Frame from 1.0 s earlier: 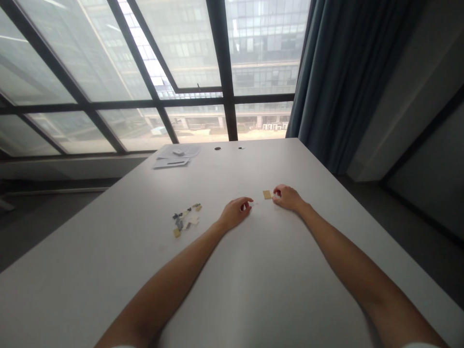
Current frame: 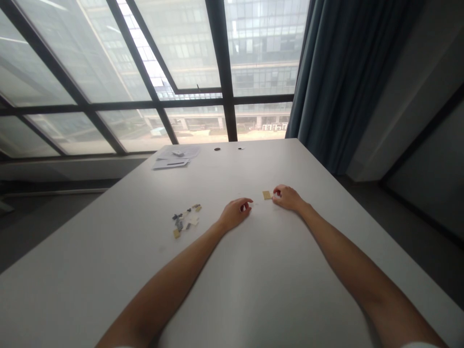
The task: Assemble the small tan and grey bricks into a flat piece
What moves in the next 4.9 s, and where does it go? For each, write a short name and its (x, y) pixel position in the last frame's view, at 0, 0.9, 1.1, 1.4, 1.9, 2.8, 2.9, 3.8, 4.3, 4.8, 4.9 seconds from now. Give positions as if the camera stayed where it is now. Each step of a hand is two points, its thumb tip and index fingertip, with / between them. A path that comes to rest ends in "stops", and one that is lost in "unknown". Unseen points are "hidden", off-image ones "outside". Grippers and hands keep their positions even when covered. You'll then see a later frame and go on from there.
small grey brick: (179, 224) (179, 224) (179, 224) (179, 224) (179, 224) (178, 226) (179, 225) (219, 221) (237, 215) (240, 214) (241, 214)
left hand: (248, 209)/(253, 203) (249, 208)/(251, 210) (246, 208)/(248, 209) (240, 202)/(242, 204) (187, 209)/(191, 211) (181, 232)/(184, 225) (181, 231)/(184, 226) (220, 224)/(219, 219) (239, 220)/(237, 212) (240, 218)/(240, 212) (240, 217)/(241, 211)
right hand: (274, 196)/(275, 194) (285, 186)/(284, 189) (272, 187)/(271, 190) (244, 219)/(244, 224) (239, 232)/(238, 237) (239, 232)/(238, 237) (239, 232)/(238, 237) (241, 223)/(238, 225) (249, 211)/(247, 212) (246, 218)/(243, 213) (245, 219)/(242, 212)

